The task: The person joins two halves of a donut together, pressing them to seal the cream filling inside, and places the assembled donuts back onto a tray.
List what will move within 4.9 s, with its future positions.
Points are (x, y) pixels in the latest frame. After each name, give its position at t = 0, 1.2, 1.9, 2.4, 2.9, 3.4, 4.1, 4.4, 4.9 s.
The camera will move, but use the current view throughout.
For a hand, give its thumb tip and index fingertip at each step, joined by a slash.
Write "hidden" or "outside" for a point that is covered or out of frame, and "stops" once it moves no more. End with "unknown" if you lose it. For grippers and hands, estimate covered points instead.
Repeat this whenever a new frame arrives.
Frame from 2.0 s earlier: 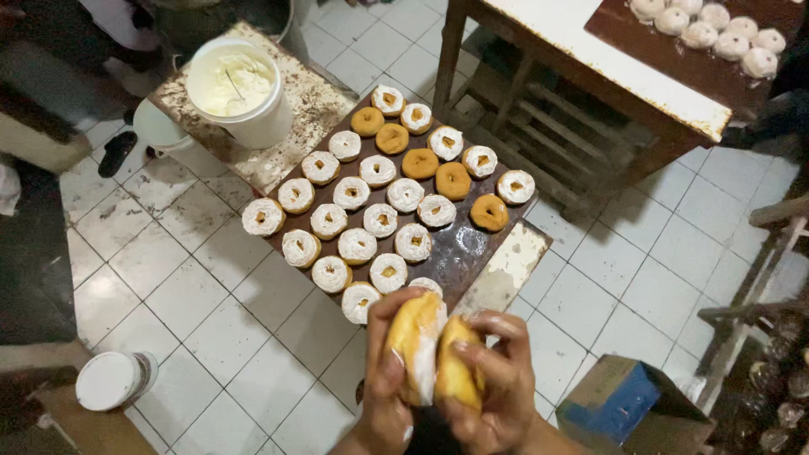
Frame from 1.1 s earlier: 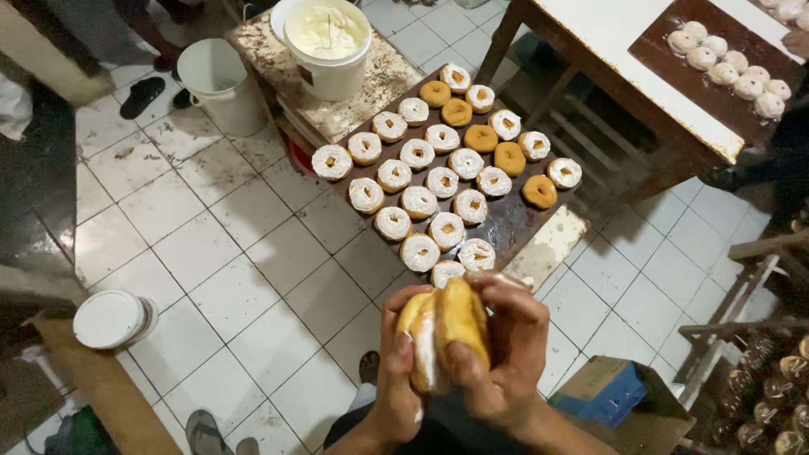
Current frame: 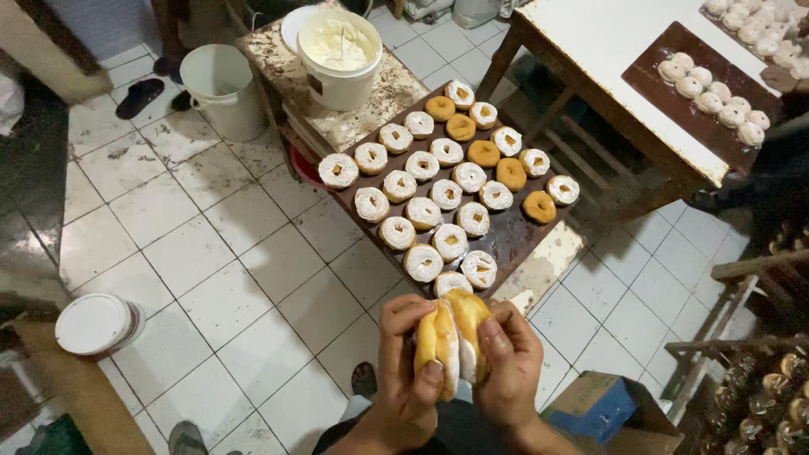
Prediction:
cream-frosted donut: (436, 349) (442, 332) (430, 325) (428, 330) (454, 338) (419, 327) (416, 335) (433, 341) (441, 351)
cream-frosted donut: (469, 335) (471, 322) (465, 336) (464, 323) (490, 316) (466, 314) (458, 310) (468, 320) (478, 331)
left hand: (436, 360)/(428, 306) (439, 342)/(432, 293) (423, 317)/(425, 287) (407, 316)/(422, 284) (466, 348)/(449, 297) (396, 306)/(427, 279) (407, 328)/(422, 286) (427, 346)/(429, 297) (434, 341)/(439, 309)
right hand: (490, 320)/(481, 324) (482, 319)/(476, 330) (487, 345)/(483, 353) (469, 376)/(474, 321) (501, 337)/(492, 325) (456, 373)/(479, 330) (454, 361)/(466, 331) (477, 345)/(469, 330) (488, 357)/(485, 347)

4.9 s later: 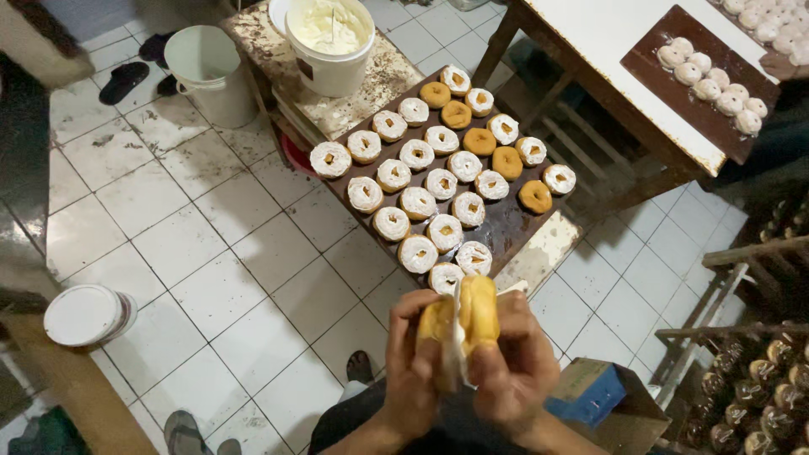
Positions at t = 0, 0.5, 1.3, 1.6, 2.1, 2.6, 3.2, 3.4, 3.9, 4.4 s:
cream-frosted donut: (437, 339) (423, 327) (527, 338) (593, 291) (609, 240) (534, 309) (539, 253) (547, 224) (510, 218) (510, 218)
cream-frosted donut: (477, 324) (454, 371) (575, 341) (617, 302) (619, 250) (512, 235) (493, 236) stops
left hand: (430, 330)/(436, 297) (403, 322)/(426, 296) (563, 352)/(548, 306) (638, 277)/(617, 245) (648, 217)/(625, 190) (521, 276)/(529, 270) (539, 215)/(545, 215) (552, 177)/(565, 189) (511, 215)/(497, 210) (553, 179)/(537, 174)
right hand: (486, 347)/(483, 336) (458, 412)/(472, 397) (625, 331)/(593, 325) (647, 299)/(635, 301) (643, 217)/(627, 224) (538, 199)/(523, 209) (577, 208)/(556, 212) (595, 201)/(574, 203) (556, 209)/(550, 206) (547, 194)/(556, 198)

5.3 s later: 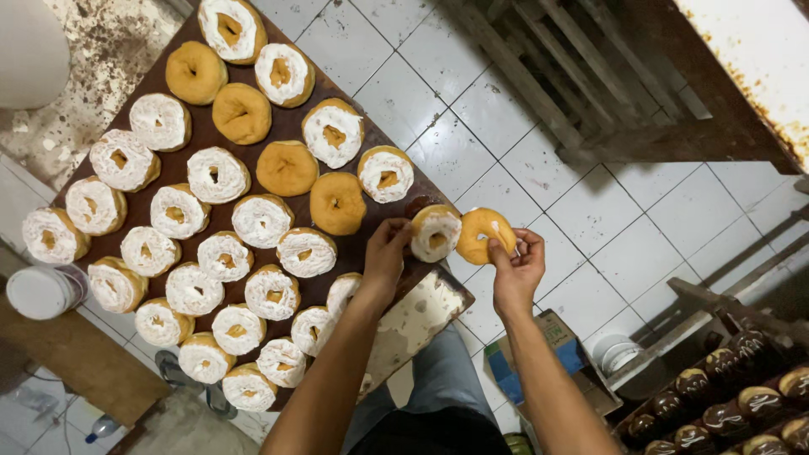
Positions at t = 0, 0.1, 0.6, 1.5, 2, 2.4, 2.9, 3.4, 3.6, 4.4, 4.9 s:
cream-frosted donut: (435, 234) (441, 238) (381, 336) outside outside outside outside outside outside outside outside
golden ring donut: (484, 236) (488, 239) (434, 345) outside outside outside outside outside outside outside outside
left hand: (409, 224)/(415, 223) (415, 229)/(420, 223) (325, 365)/(360, 327) outside outside outside outside outside outside outside outside
right hand: (496, 241)/(515, 231) (496, 248)/(517, 233) (420, 427)/(433, 384) outside outside outside outside outside outside outside outside

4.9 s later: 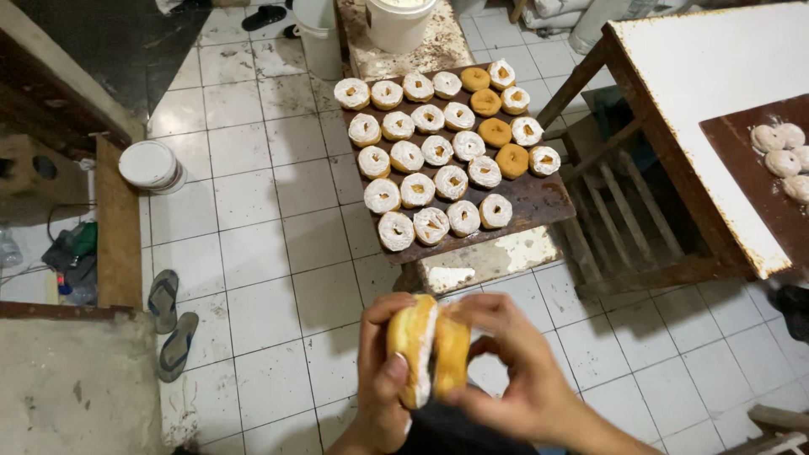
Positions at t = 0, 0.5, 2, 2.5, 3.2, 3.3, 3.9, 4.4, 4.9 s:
cream-frosted donut: (412, 348) (448, 257) (444, 114) (559, 125) (612, 138) (619, 140) (634, 118) (698, 122) (685, 132)
golden ring donut: (451, 355) (485, 228) (476, 138) (598, 121) (654, 132) (657, 127) (638, 156) (693, 157) (706, 144)
left hand: (399, 357)/(408, 303) (448, 263)/(444, 226) (433, 116)/(455, 96) (560, 112)/(567, 109) (611, 124)/(608, 119) (622, 129)/(612, 119) (641, 123)/(621, 99) (710, 152)/(700, 102) (690, 117)/(677, 109)
right hand: (449, 396)/(451, 309) (485, 268)/(489, 198) (450, 174)/(493, 109) (579, 163)/(611, 93) (650, 170)/(665, 109) (649, 159)/(664, 102) (636, 179)/(635, 135) (690, 181)/(682, 143) (679, 179)/(724, 130)

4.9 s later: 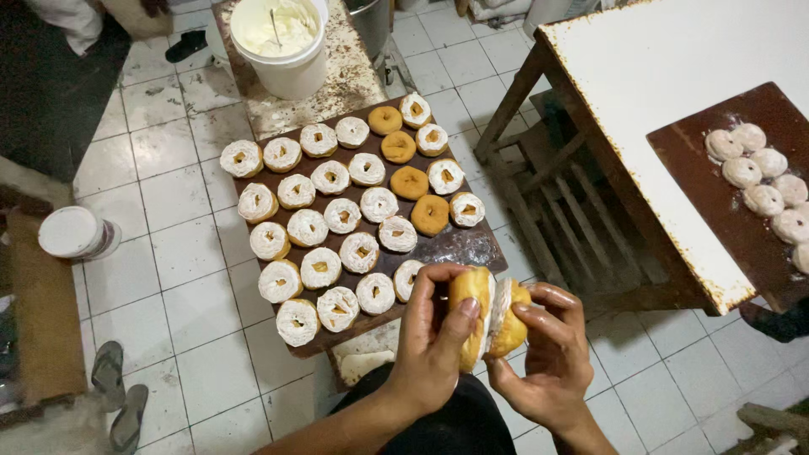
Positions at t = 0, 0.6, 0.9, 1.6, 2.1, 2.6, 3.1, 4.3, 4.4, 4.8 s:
cream-frosted donut: (470, 316) (440, 304) (452, 313) (415, 297) (432, 314) (401, 325) (423, 313) (447, 261) stops
golden ring donut: (507, 317) (467, 336) (501, 308) (461, 351) (468, 318) (430, 350) (500, 277) (482, 239) stops
left hand: (471, 301)/(470, 277) (427, 286)/(437, 269) (451, 309)/(451, 274) (386, 275)/(412, 255) (444, 333)/(431, 283) (403, 330)/(389, 288) (389, 289)/(417, 283) (437, 259)/(435, 269) (447, 233)/(432, 238) (438, 192)/(424, 183)
right hand: (486, 355)/(517, 311) (461, 367)/(468, 332) (498, 340)/(518, 280) (479, 376)/(462, 324) (465, 352)/(467, 286) (419, 380)/(425, 324) (526, 268)/(491, 256) (507, 227)/(500, 224) (504, 218)/(498, 205) (484, 210)/(476, 177)

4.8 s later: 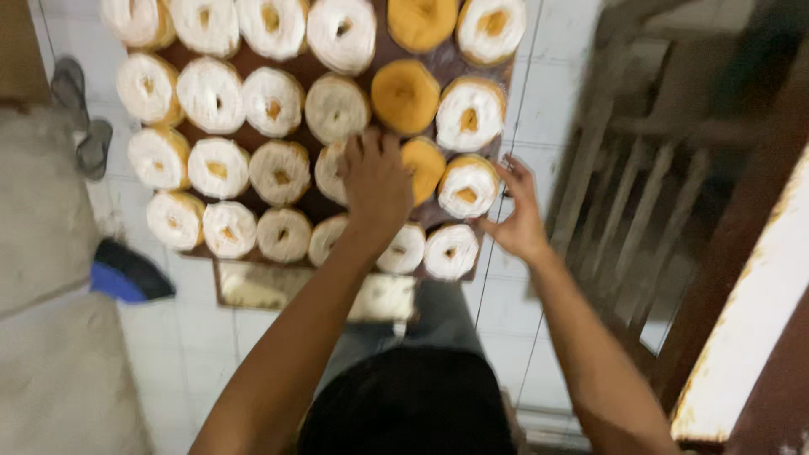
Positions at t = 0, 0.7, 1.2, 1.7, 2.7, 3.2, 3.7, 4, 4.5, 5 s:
golden ring donut: (422, 169) (364, 303) outside outside outside outside outside outside outside (325, 454)
cream-frosted donut: (468, 187) (520, 349) outside outside (568, 384) outside outside outside outside outside
left hand: (409, 171)/(393, 146) (270, 343)/(369, 300) outside outside unknown
right hand: (471, 221)/(489, 167) (542, 453)/(544, 326) outside outside outside/(636, 401) outside outside outside outside outside

